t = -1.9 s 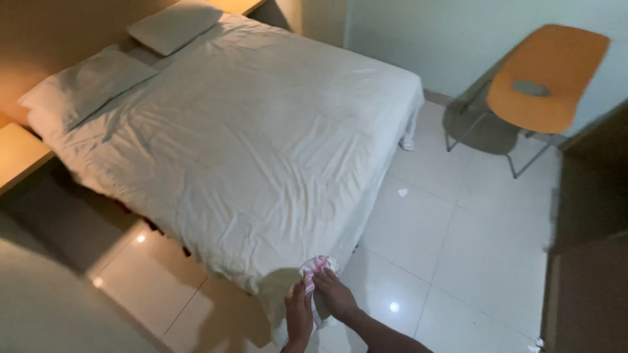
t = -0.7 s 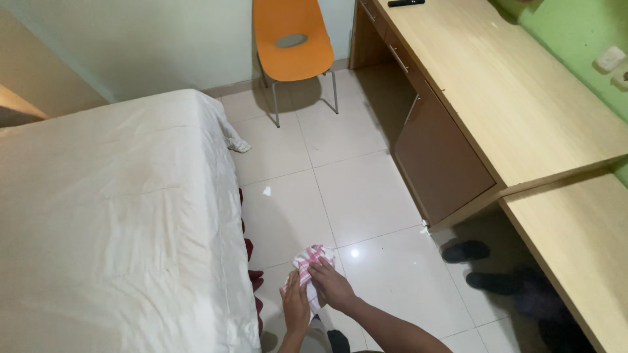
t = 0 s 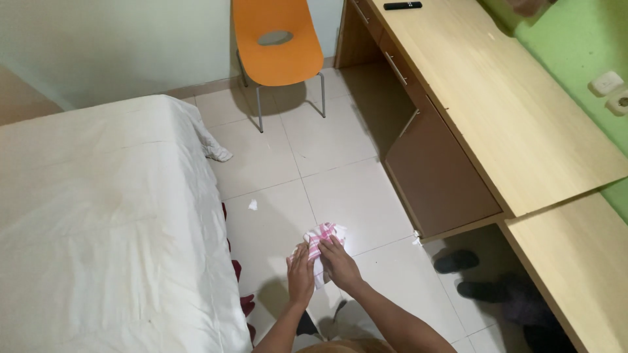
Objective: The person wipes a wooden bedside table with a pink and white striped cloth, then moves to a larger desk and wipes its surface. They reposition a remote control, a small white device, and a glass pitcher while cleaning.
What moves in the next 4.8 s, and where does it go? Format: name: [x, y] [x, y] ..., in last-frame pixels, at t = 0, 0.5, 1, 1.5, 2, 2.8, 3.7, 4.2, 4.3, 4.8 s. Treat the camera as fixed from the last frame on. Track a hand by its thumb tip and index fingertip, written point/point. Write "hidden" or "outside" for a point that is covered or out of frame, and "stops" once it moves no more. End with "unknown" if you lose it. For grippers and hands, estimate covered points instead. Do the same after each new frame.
pink and white striped cloth: [320, 249] [339, 192] [359, 153] [367, 111] [375, 75] [426, 12] [424, 40] [436, 33] [438, 30] [450, 22]
left hand: [311, 258]/[309, 246] [331, 202]/[328, 193] [353, 161]/[348, 153] [362, 119]/[358, 113] [368, 83]/[366, 79] [421, 20]/[421, 12] [416, 49]/[420, 42] [428, 38]/[430, 33] [433, 35]/[434, 30] [442, 28]/[445, 22]
right hand: [322, 259]/[319, 244] [342, 202]/[338, 190] [365, 162]/[360, 150] [370, 121]/[368, 109] [377, 84]/[377, 72] [429, 23]/[432, 13] [421, 44]/[430, 39] [433, 36]/[441, 34] [436, 34]/[444, 31] [446, 26]/[454, 23]

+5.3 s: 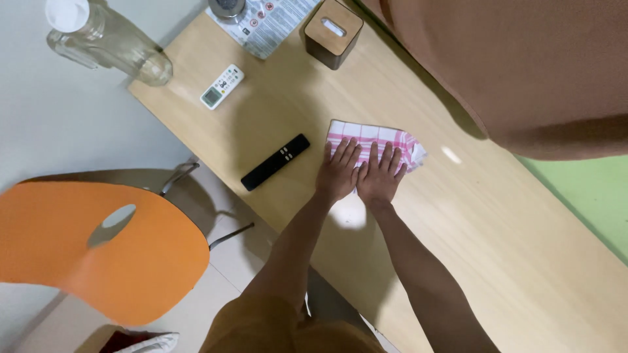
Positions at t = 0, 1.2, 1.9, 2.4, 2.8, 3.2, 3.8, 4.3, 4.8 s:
pink and white striped cloth: [369, 151] [356, 196] stops
black remote control: [275, 162] [281, 161] [284, 161] [286, 156] [292, 148] [304, 139] [326, 121] [345, 102] [359, 90]
left hand: [358, 169]/[358, 146] [278, 189]/[267, 160] [276, 186]/[272, 161] [276, 183]/[270, 159] [281, 174]/[276, 152] [290, 165]/[287, 142] [311, 148]/[308, 123] [328, 131]/[328, 106] [343, 118]/[341, 95]
right hand: [364, 164]/[376, 143] [280, 185]/[281, 157] [279, 177]/[273, 151] [285, 172]/[276, 151] [287, 170]/[281, 143] [294, 160]/[292, 133] [314, 142]/[314, 114] [333, 125]/[333, 95] [349, 111]/[346, 85]

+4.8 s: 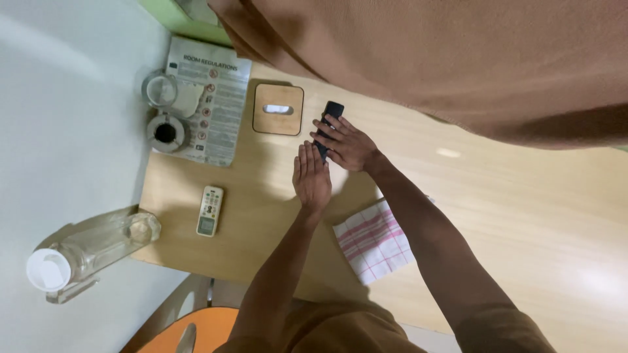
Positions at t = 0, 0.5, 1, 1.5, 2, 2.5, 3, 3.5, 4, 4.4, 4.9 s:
black remote control: [327, 133] [334, 116] [336, 111] [333, 120] stops
small white remote with display: [209, 211] [209, 211] [209, 211] [209, 211] [209, 211] [208, 204] [213, 201] [243, 200] [292, 194] [322, 192] [340, 186]
left hand: [326, 163]/[313, 145] [333, 152]/[328, 134] [342, 146]/[333, 125] [317, 189]/[301, 170] [236, 225]/[216, 215] [221, 215]/[200, 204] [228, 218]/[211, 205] [254, 219]/[240, 202] [297, 213]/[283, 195] [325, 213]/[313, 193] [340, 207]/[331, 187]
right hand: [328, 155]/[313, 134] [334, 138]/[320, 121] [334, 127]/[324, 105] [316, 172]/[308, 151] [242, 224]/[227, 200] [222, 216]/[208, 197] [227, 217]/[211, 199] [254, 215]/[239, 196] [297, 210]/[286, 189] [325, 209]/[315, 188] [341, 203]/[334, 181]

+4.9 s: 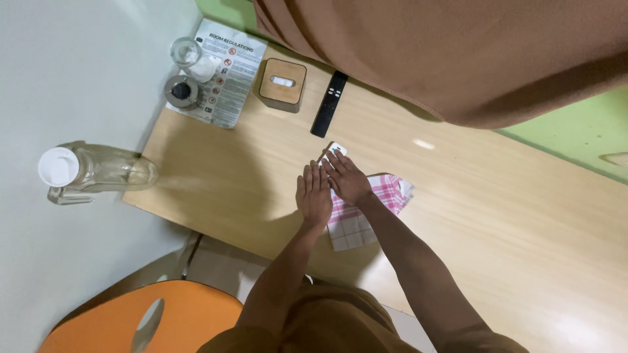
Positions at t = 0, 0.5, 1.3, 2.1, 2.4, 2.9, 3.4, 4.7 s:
small white remote with display: [329, 163] [340, 153] [351, 129] [354, 109] stops
left hand: [326, 186]/[320, 166] [333, 174]/[332, 156] [346, 152]/[342, 135] [355, 136]/[344, 117] [358, 142]/[345, 122] [322, 169]/[308, 150] [222, 184]/[197, 171] [115, 164]/[82, 152]
right hand: [328, 180]/[323, 159] [339, 169]/[334, 150] [352, 146]/[345, 128] [354, 129]/[347, 109] [352, 130]/[348, 110] [314, 151]/[308, 127] [223, 178]/[210, 149] [107, 162]/[96, 128]

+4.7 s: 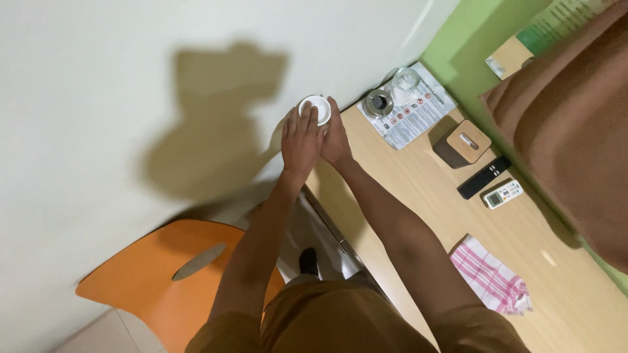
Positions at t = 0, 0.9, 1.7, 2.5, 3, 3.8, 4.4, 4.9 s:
glass pitcher with white lid: [315, 121] [343, 133] [423, 165] [469, 171] [474, 169] [478, 171] [446, 196] [434, 222]
left hand: [322, 128]/[313, 107] [350, 142]/[343, 119] [426, 175]/[428, 151] [472, 181]/[479, 158] [477, 179]/[485, 155] [482, 176]/[487, 155] [451, 200]/[450, 180] [442, 229]/[437, 212]
right hand: [318, 124]/[331, 97] [346, 135]/[360, 110] [422, 166]/[448, 147] [466, 171]/[500, 157] [473, 168]/[505, 155] [480, 167]/[508, 152] [450, 197]/[472, 175] [431, 222]/[452, 197]

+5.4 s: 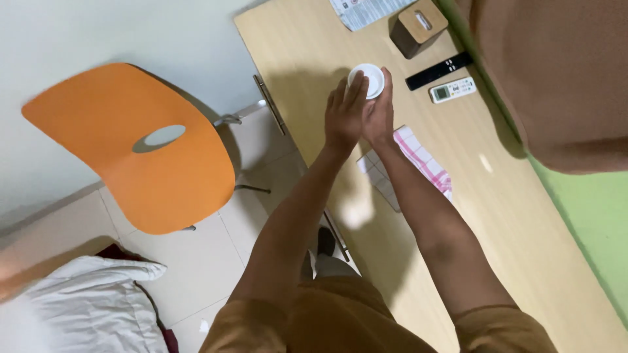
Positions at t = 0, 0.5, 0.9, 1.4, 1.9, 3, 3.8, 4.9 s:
pink and white striped cloth: [407, 171] [407, 171] [407, 171] [407, 171] [405, 171] [340, 141] [335, 95] [327, 115]
glass pitcher with white lid: [364, 97] [414, 91] [444, 89] [449, 91] [441, 91] stops
left hand: [370, 101]/[364, 79] [419, 100]/[421, 72] [443, 96]/[453, 71] [439, 109]/[454, 84] [397, 176]/[402, 161] [331, 144]/[331, 128] [329, 100]/[331, 79] [318, 118]/[312, 104]
right hand: [371, 93]/[386, 67] [415, 84]/[444, 64] [433, 83]/[481, 65] [440, 86]/[482, 70] [404, 169]/[424, 153] [333, 153]/[341, 134] [331, 106]/[341, 89] [324, 127]/[329, 108]

